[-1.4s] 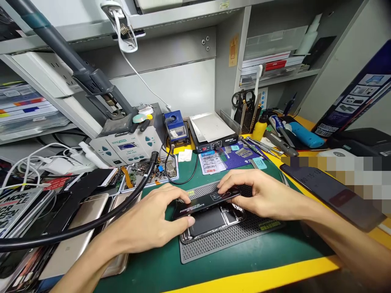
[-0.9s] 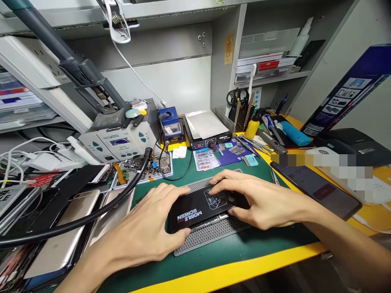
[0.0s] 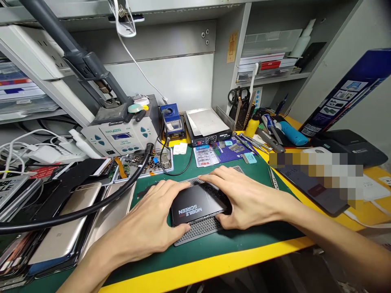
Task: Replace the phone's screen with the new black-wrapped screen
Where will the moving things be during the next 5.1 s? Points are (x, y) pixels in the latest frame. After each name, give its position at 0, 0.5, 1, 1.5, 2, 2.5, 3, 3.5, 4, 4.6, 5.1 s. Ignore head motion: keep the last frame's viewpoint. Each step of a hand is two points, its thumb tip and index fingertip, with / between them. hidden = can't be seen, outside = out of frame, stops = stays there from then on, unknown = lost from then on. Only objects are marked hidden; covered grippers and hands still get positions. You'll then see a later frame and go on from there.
phone with black-wrapped screen: (197, 203) (203, 204) (203, 204) (203, 204) (203, 204) (204, 203) (204, 203) (204, 204) (207, 204) (210, 207) (211, 207)
left hand: (185, 222)/(194, 187) (186, 221)/(192, 185) (184, 220)/(192, 188) (185, 217)/(193, 192) (183, 218)/(190, 190) (183, 217)/(192, 191) (185, 221)/(190, 189) (184, 220)/(192, 193) (185, 222)/(196, 197) (178, 229)/(197, 211) unknown
right hand: (221, 218)/(198, 181) (240, 217)/(216, 177) (238, 211)/(215, 176) (240, 207)/(215, 175) (241, 204)/(216, 175) (239, 206)/(217, 176) (237, 205)/(216, 177) (237, 202)/(216, 177) (229, 189)/(220, 184) (236, 195)/(225, 192) (235, 195)/(227, 193)

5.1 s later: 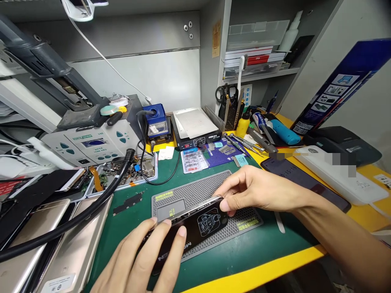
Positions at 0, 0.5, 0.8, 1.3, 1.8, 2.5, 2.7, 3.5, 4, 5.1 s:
phone with black-wrapped screen: (192, 227) (191, 229) (190, 226) (190, 223) (187, 223) (188, 223) (187, 221) (185, 235) (187, 235) (195, 232)
right hand: (221, 212)/(213, 207) (218, 208)/(212, 206) (216, 204)/(210, 202) (214, 199)/(210, 202) (215, 203)/(211, 198) (215, 207)/(207, 201) (218, 199)/(209, 195) (220, 239)/(203, 172) (219, 235)/(202, 177) (224, 229)/(206, 172)

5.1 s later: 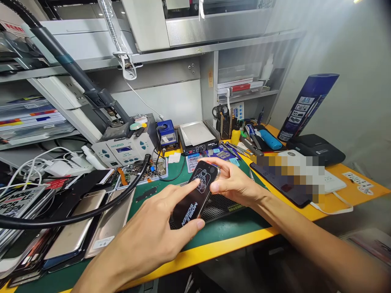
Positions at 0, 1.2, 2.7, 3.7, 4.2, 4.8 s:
phone with black-wrapped screen: (194, 195) (187, 191) (184, 194) (181, 202) (179, 201) (180, 187)
left hand: (199, 219)/(199, 181) (177, 206)/(199, 189) (181, 196)/(182, 195) (179, 186)/(180, 189) (180, 187)/(179, 188) (169, 168)/(177, 169)
right hand: (210, 191)/(201, 162) (202, 181)/(200, 175) (204, 180)/(194, 182) (203, 181)/(195, 188) (202, 181)/(193, 189) (202, 187)/(196, 201)

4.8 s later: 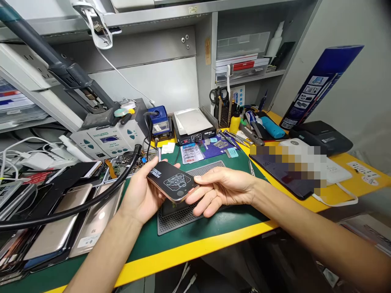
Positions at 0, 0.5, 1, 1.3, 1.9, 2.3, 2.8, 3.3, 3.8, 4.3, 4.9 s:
phone with black-wrapped screen: (172, 181) (177, 177) (178, 176) (177, 176) (176, 176) (176, 176) (170, 178) (186, 191) (183, 199) (172, 203) (185, 194)
left hand: (160, 160)/(169, 161) (166, 157)/(173, 159) (169, 158)/(174, 159) (167, 158)/(173, 159) (162, 154)/(170, 160) (161, 154)/(168, 160) (154, 151)/(164, 155) (148, 185)/(172, 174) (169, 205)/(194, 198) (187, 218)/(180, 184) (157, 263)/(167, 224)
right hand: (197, 181)/(189, 198) (196, 178)/(192, 193) (197, 177)/(193, 190) (197, 177)/(192, 191) (197, 177)/(191, 190) (197, 176)/(191, 189) (190, 174)/(186, 197) (196, 161)/(192, 167) (153, 157)/(164, 171) (188, 234)/(182, 187) (205, 207)/(181, 176)

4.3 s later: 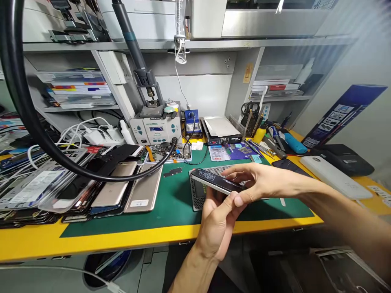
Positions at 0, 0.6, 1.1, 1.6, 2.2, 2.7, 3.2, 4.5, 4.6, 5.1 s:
phone with black-wrapped screen: (218, 182) (220, 182) (213, 190) (212, 189) (213, 189) (213, 190) (214, 188) stops
left hand: (237, 191)/(225, 170) (211, 221)/(216, 196) (194, 208)/(194, 179) (196, 202)/(196, 180) (197, 202)/(200, 177) (197, 203)/(203, 177) (201, 202)/(205, 173) (199, 203)/(202, 170) (199, 203)/(202, 170) (195, 204)/(200, 169)
right hand: (236, 204)/(220, 175) (238, 195)/(218, 167) (233, 197)/(215, 176) (234, 196)/(221, 176) (233, 195)/(221, 178) (233, 199)/(222, 180) (235, 196)/(222, 180) (236, 196)/(222, 175) stops

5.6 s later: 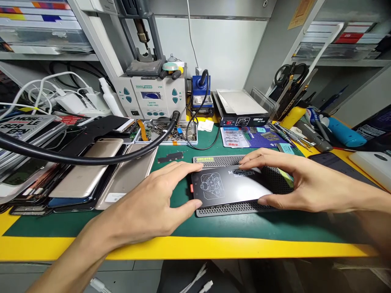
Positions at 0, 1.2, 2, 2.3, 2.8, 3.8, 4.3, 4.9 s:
phone with black-wrapped screen: (230, 186) (228, 190) (226, 189) (225, 189) (226, 187) (240, 200) (243, 211) (252, 212)
left hand: (199, 199)/(205, 167) (205, 207)/(208, 175) (205, 201)/(210, 172) (206, 203)/(213, 170) (214, 199)/(212, 166) (246, 208)/(242, 200) (249, 221)/(254, 202) (248, 221)/(249, 210)
right hand: (263, 203)/(241, 171) (257, 205)/(239, 175) (256, 207)/(235, 180) (254, 208)/(234, 180) (256, 203)/(232, 169) (260, 209)/(276, 204) (276, 212)/(258, 210) (304, 226)/(270, 198)

